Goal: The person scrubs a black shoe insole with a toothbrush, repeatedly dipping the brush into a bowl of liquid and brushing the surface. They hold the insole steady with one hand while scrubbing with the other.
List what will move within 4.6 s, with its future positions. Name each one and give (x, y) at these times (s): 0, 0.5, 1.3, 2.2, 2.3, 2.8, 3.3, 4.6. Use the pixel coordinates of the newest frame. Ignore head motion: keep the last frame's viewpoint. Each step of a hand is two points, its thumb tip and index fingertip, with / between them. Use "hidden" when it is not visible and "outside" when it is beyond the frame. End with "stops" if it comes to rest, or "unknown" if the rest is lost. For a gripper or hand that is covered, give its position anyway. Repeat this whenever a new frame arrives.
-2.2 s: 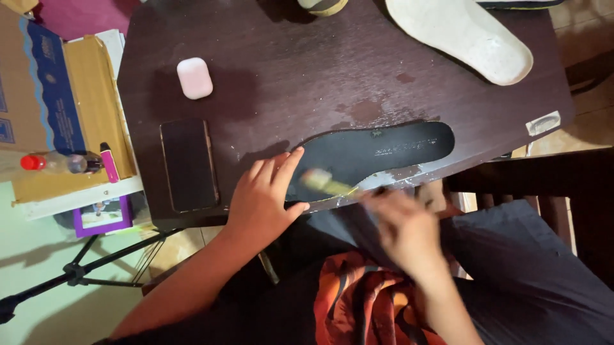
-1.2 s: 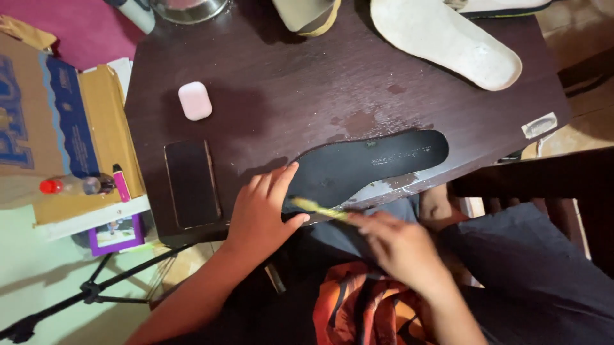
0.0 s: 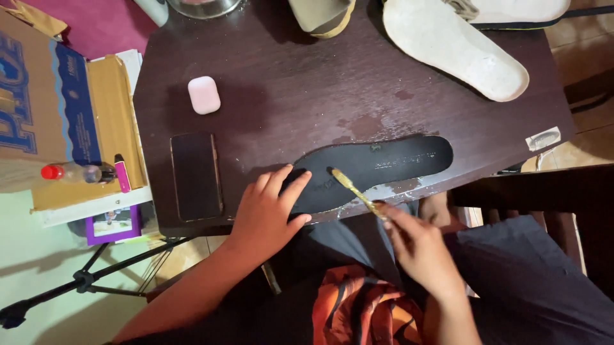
yellow toothbrush: (366, 201) (404, 183) (381, 196) (353, 204) (394, 176) (368, 173) (380, 185) (453, 187)
left hand: (307, 217)/(308, 174) (306, 216)/(313, 185) (307, 216)/(313, 184) (312, 215)/(313, 185) (311, 216)/(312, 185) (309, 218)/(309, 183) (307, 219)/(309, 185) (307, 220)/(312, 187)
right hand: (403, 229)/(389, 204) (410, 219)/(406, 201) (405, 227)/(398, 204) (377, 230)/(369, 206) (393, 211)/(388, 185) (375, 211)/(371, 188) (399, 216)/(393, 191) (460, 235)/(453, 209)

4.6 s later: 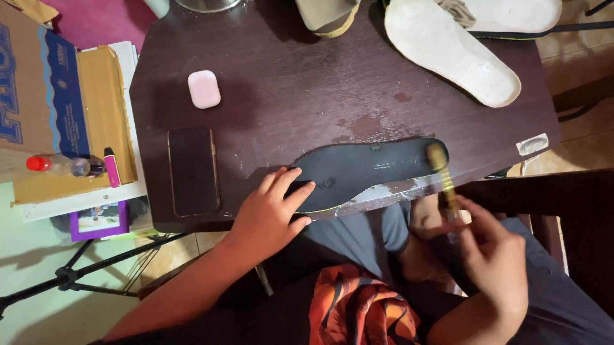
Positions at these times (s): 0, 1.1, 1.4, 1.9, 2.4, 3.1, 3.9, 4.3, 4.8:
yellow toothbrush: (448, 190) (348, 211) (344, 216) (354, 198) (333, 212) (325, 228) (342, 226) (354, 207) (357, 204)
left hand: (305, 219)/(312, 186) (313, 213)/(306, 170) (307, 217)/(301, 163) (306, 220)/(301, 164) (303, 216)/(299, 162) (305, 220)/(300, 165) (316, 205)/(306, 207) (312, 204)/(304, 200) (314, 204)/(306, 200)
right hand: (454, 236)/(448, 211) (377, 230)/(368, 211) (371, 235)/(368, 220) (368, 231)/(361, 223) (356, 222)/(350, 218) (354, 233)/(347, 229) (502, 331)/(435, 296) unknown

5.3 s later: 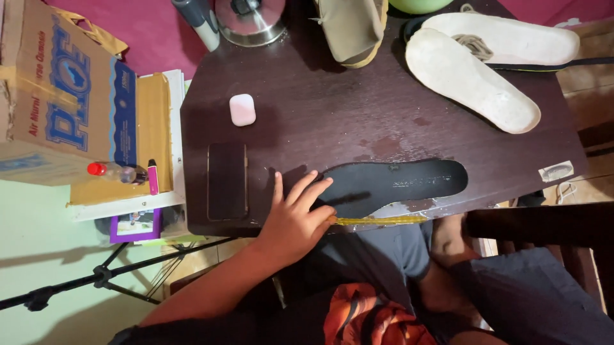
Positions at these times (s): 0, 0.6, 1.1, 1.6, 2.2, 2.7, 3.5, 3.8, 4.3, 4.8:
yellow toothbrush: (376, 220) (363, 259) (425, 206) (444, 233) (430, 228) (442, 237) (434, 219) (428, 227) (447, 216) (372, 234)
left hand: (337, 216)/(331, 211) (349, 234)/(351, 228) (326, 228)/(335, 209) (323, 225)/(335, 210) (322, 225)/(335, 211) (321, 226)/(335, 211) (327, 229)/(336, 204) (323, 224)/(331, 200) (321, 223)/(333, 198) (322, 226)/(328, 192)

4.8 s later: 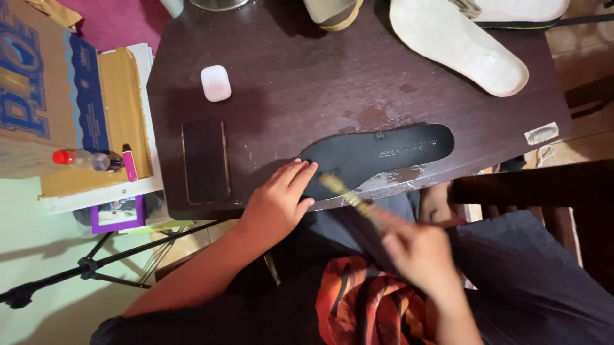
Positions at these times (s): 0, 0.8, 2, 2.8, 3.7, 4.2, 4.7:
yellow toothbrush: (361, 206) (336, 209) (401, 175) (376, 177) (396, 178) (407, 188) (434, 184)
left hand: (309, 201)/(313, 165) (307, 198)/(316, 157) (308, 199)/(318, 172) (309, 201)/(329, 176) (309, 202)/(310, 178) (308, 202)/(324, 176) (309, 203)/(333, 168)
right hand: (388, 230)/(376, 207) (362, 228)/(349, 216) (415, 214)/(406, 190) (394, 206)/(387, 184) (406, 213)/(399, 193) (443, 218)/(440, 194) (444, 214)/(445, 193)

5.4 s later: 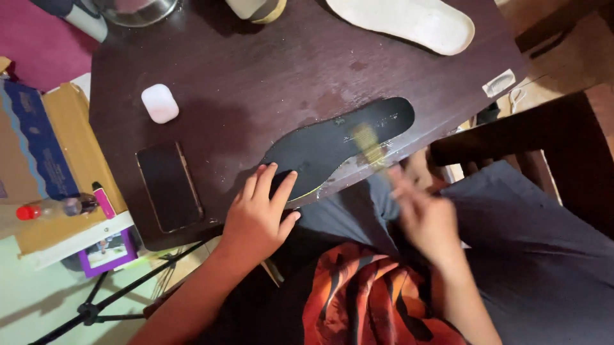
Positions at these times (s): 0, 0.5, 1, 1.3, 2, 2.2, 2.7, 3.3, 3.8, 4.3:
yellow toothbrush: (379, 163) (364, 174) (365, 157) (362, 156) (387, 151) (394, 160) (409, 158) (398, 159) (352, 180) (371, 166)
left hand: (294, 211)/(292, 175) (295, 214)/(293, 178) (297, 212)/(294, 176) (296, 212)/(293, 176) (293, 218)/(291, 176) (293, 219)/(291, 176) (293, 220)/(292, 177) (292, 217)/(294, 178) (293, 213)/(294, 178) (287, 196)/(288, 175)
right hand: (387, 201)/(383, 191) (389, 203)/(383, 184) (392, 182)/(383, 162) (391, 178)/(381, 160) (424, 172)/(423, 151) (429, 189)/(419, 162) (433, 191)/(424, 167) (417, 191)/(409, 179) (385, 201)/(377, 192) (393, 197)/(385, 184)

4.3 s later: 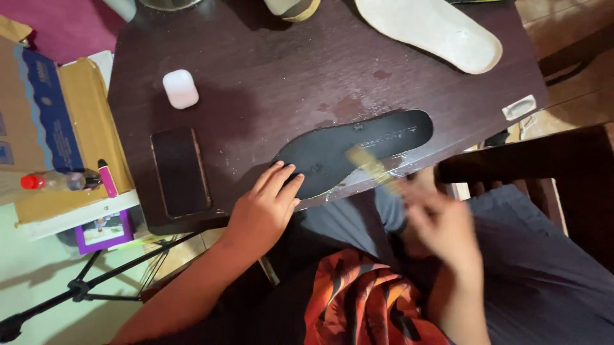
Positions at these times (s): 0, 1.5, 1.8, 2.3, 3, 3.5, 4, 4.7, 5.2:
yellow toothbrush: (384, 177) (393, 175) (382, 182) (373, 184) (382, 182) (384, 176) (475, 98) outside outside
left hand: (297, 197)/(301, 177) (302, 201)/(294, 163) (302, 201)/(296, 164) (300, 203)/(297, 164) (304, 203)/(300, 178) (300, 199)/(300, 177) (295, 207)/(302, 179) (296, 215)/(308, 183) (296, 218)/(309, 182)
right hand: (402, 211)/(395, 197) (407, 207)/(397, 190) (399, 215)/(389, 201) (398, 212)/(383, 197) (405, 203)/(391, 191) (408, 201)/(395, 185) (489, 119)/(491, 100) outside outside

